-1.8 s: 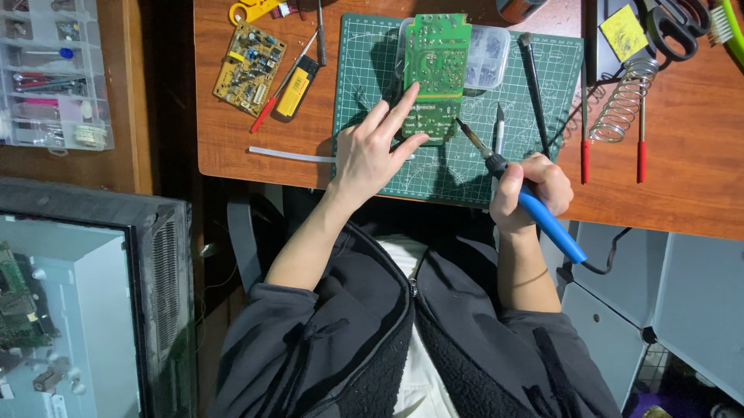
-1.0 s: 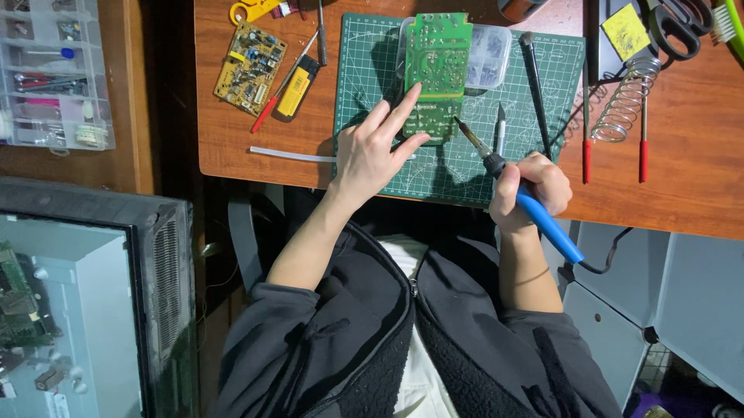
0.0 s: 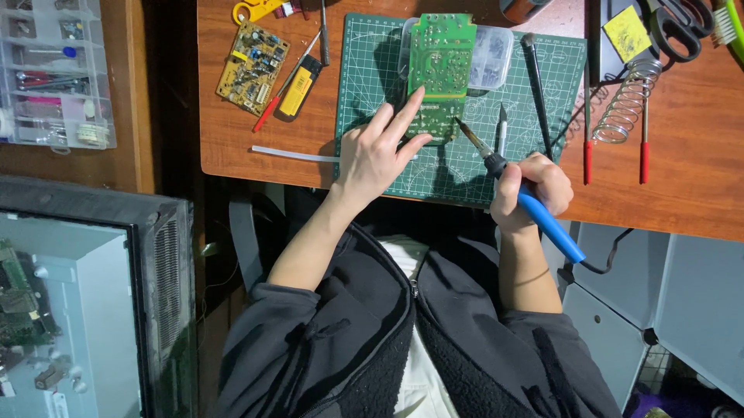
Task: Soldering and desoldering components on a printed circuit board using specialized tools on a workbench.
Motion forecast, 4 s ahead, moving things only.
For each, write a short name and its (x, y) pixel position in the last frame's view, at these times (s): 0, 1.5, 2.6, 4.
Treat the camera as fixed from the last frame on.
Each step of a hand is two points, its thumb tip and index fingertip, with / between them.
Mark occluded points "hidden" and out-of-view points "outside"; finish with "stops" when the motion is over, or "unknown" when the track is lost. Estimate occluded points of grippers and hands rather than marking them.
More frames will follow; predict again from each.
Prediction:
right hand: (512, 162)/(511, 176) (512, 165)/(510, 179) (529, 165)/(525, 177) (528, 164)/(523, 176)

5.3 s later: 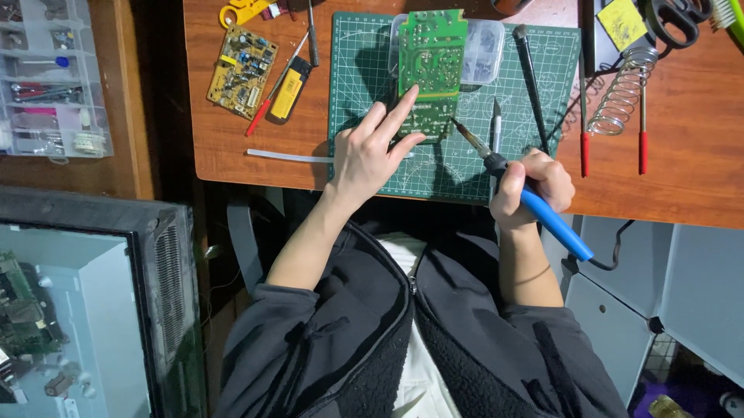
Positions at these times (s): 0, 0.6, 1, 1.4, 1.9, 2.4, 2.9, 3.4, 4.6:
left hand: (426, 139)/(417, 90) (425, 136)/(417, 90) (424, 137)/(417, 91) (425, 137)/(418, 91) (425, 137)/(417, 90) (424, 138)/(417, 92) (423, 136)/(416, 91) (425, 137)/(416, 90) (469, 29)/(442, 21)
right hand: (518, 161)/(515, 176) (516, 155)/(512, 170) (516, 157)/(516, 174) (519, 157)/(518, 176) (519, 160)/(517, 175) (515, 159)/(512, 173) (517, 159)/(514, 173) (513, 157)/(511, 174) (537, 172)/(530, 181)

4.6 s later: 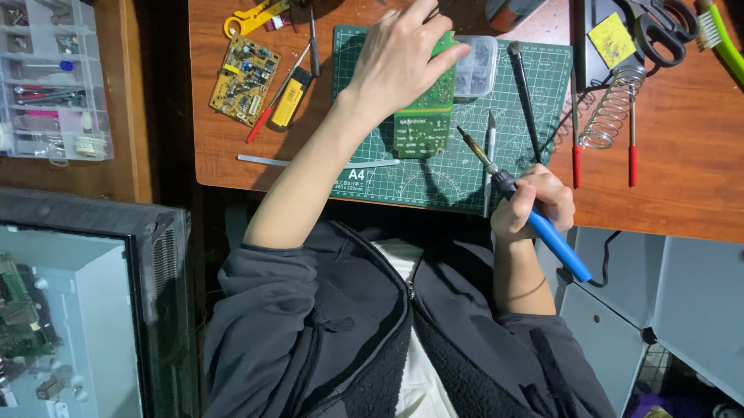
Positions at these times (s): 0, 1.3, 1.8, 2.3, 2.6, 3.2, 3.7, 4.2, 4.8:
left hand: (465, 47)/(439, 38) (424, 151)/(389, 128) (423, 155)/(391, 143) (424, 155)/(393, 145) (424, 154)/(393, 145) (424, 155)/(391, 148) (423, 155)/(389, 149) stops
right hand: (530, 184)/(524, 192) (508, 179)/(503, 189) (508, 182)/(503, 191) (507, 181)/(501, 192) (508, 180)/(502, 191) (513, 178)/(506, 189) (515, 182)/(508, 191) (506, 177)/(501, 190) (505, 179)/(501, 192)

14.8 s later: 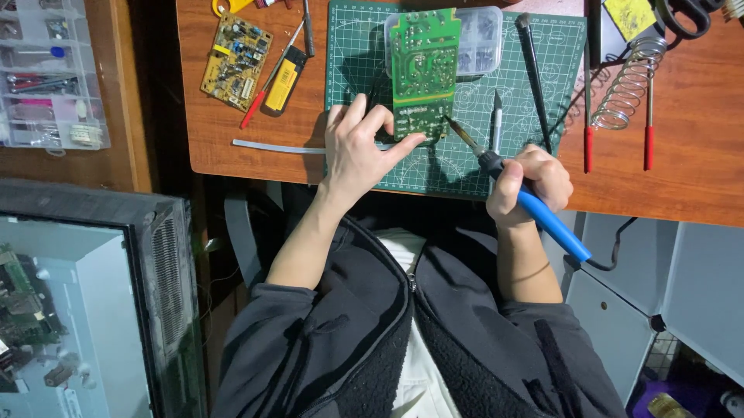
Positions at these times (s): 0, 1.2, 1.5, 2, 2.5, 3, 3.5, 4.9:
blue-handled soldering iron: (516, 190) (527, 187) (528, 189) (535, 203) (521, 196) (529, 201) (527, 189) (529, 187)
right hand: (513, 160)/(507, 174) (532, 158)/(523, 170) (526, 160)/(519, 174) (526, 178)/(524, 191) (501, 172)/(506, 190) (518, 176)/(517, 187) (523, 164)/(517, 171) (524, 157)/(519, 174)

